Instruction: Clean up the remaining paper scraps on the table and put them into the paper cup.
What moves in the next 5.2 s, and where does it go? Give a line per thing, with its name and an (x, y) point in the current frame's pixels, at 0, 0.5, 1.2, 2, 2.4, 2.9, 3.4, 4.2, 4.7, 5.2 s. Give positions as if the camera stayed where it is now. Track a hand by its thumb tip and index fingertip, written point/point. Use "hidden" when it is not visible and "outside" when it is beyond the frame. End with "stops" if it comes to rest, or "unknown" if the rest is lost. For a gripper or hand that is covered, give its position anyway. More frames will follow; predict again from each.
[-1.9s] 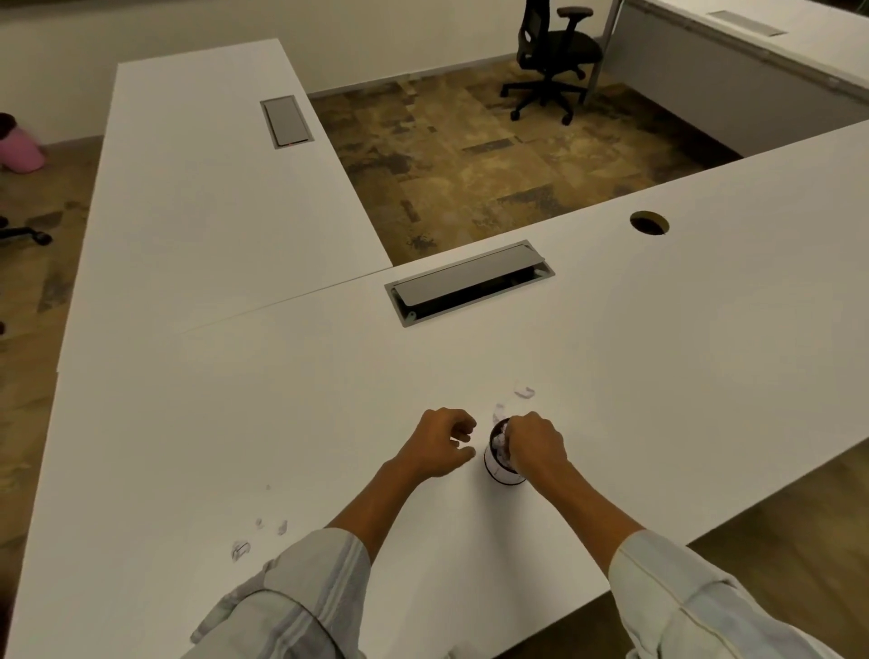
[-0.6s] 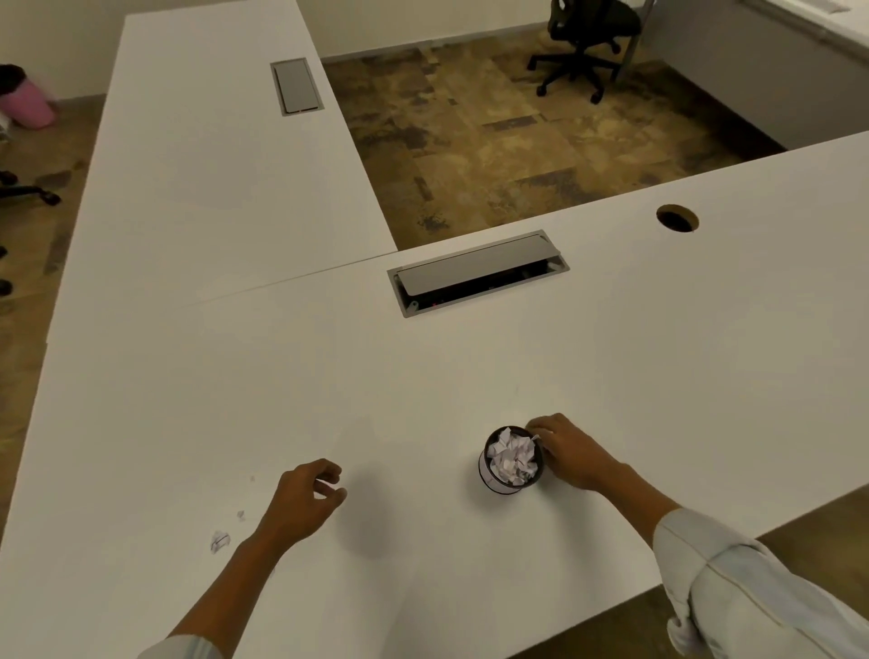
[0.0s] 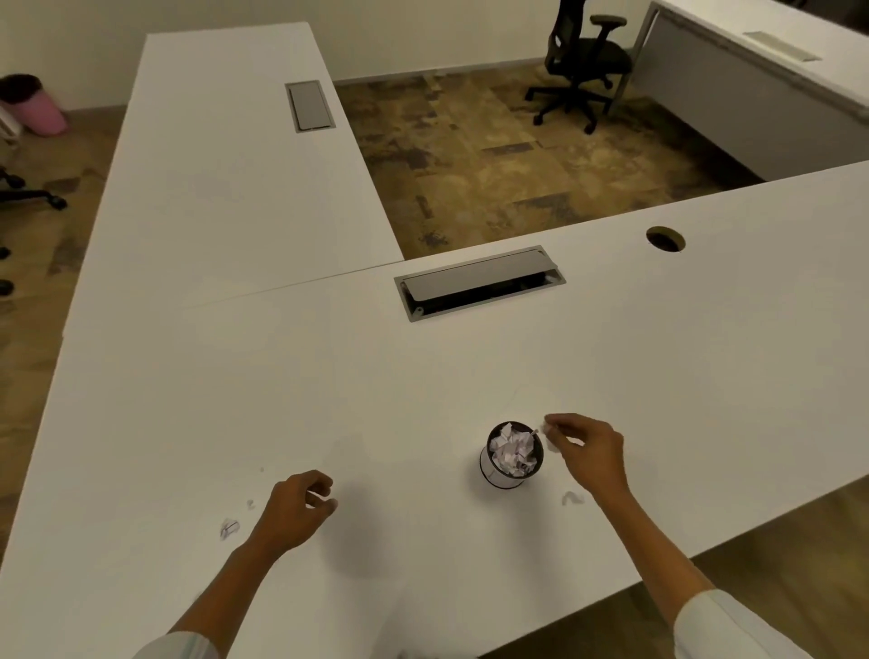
crumpled white paper scrap: (573, 499) (573, 499) (527, 435) hidden hidden hidden hidden hidden hidden hidden
bunch of white paper scraps: (230, 529) (230, 529) (230, 529) (230, 529) (198, 564) (215, 580) (298, 537) (430, 470) (517, 439) (504, 444)
left hand: (335, 506)/(331, 492) (309, 523)/(305, 510) (301, 546)/(297, 533) (232, 635)/(201, 558) (227, 612)/(190, 546) (226, 612)/(230, 529) outside/(219, 640) (311, 487)/(318, 481) (506, 435)/(510, 430) (454, 449)/(460, 419)
right hand: (549, 428)/(547, 422) (566, 476)/(580, 458) (530, 434)/(531, 426) (268, 602)/(305, 513) (195, 596)/(233, 507) (204, 608)/(211, 521) (300, 631)/(267, 607) (435, 473)/(427, 462) (528, 442)/(515, 429) (527, 444)/(516, 430)

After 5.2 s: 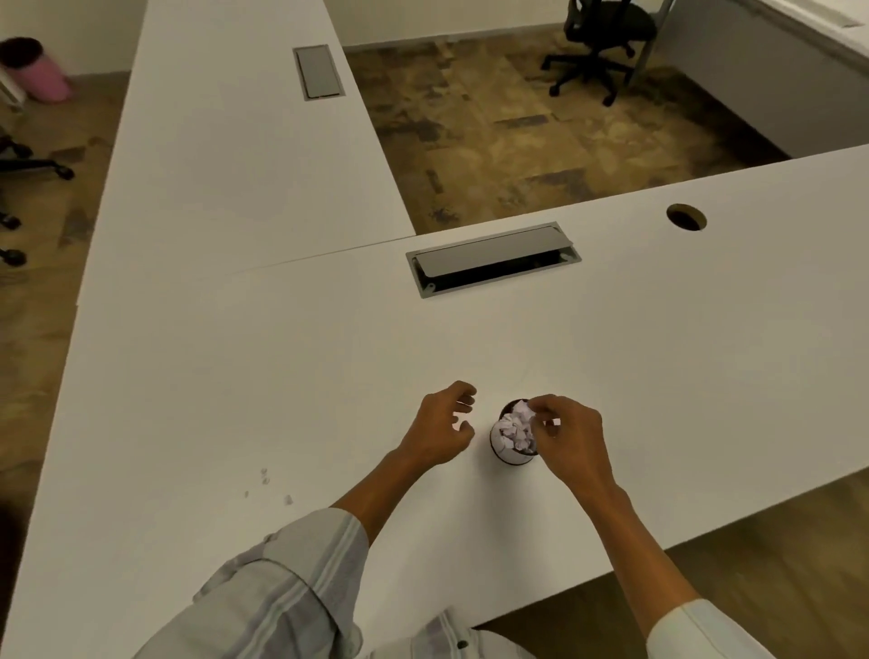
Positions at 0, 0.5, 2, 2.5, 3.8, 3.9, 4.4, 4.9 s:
tiny white paper bits: (267, 484) (267, 484) hidden hidden hidden hidden (389, 509) (536, 409)
left hand: (466, 425)/(473, 396) (294, 516)/(274, 462) (237, 649)/(255, 577) (262, 637)/(262, 614) (228, 582)/(241, 568) (232, 578)/(243, 565) (276, 544)/(287, 533) (441, 436)/(450, 430)
right hand: (540, 421)/(530, 408) (376, 492)/(372, 471) (315, 617)/(301, 599) (319, 622)/(305, 610) (346, 592)/(324, 590) (342, 591)/(323, 589) (400, 516)/(390, 511) (538, 411)/(538, 408)

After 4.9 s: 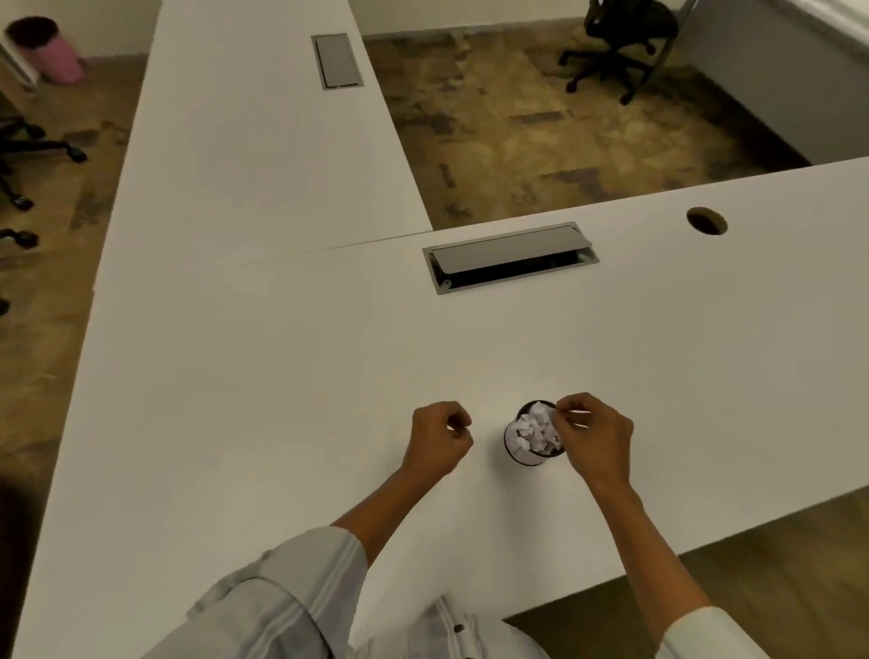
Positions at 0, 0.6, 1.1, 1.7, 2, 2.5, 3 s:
left hand: (458, 435)/(468, 429) (478, 414)/(490, 405) (431, 435)/(441, 424) (468, 462)/(474, 449) (470, 463)/(475, 450) (453, 460)/(458, 448) (436, 458)/(438, 447)
right hand: (557, 413)/(559, 411) (553, 429)/(556, 424) (539, 431)/(548, 435) (549, 421)/(543, 424) (548, 424)/(546, 415) (529, 440)/(534, 432) (562, 417)/(566, 414)

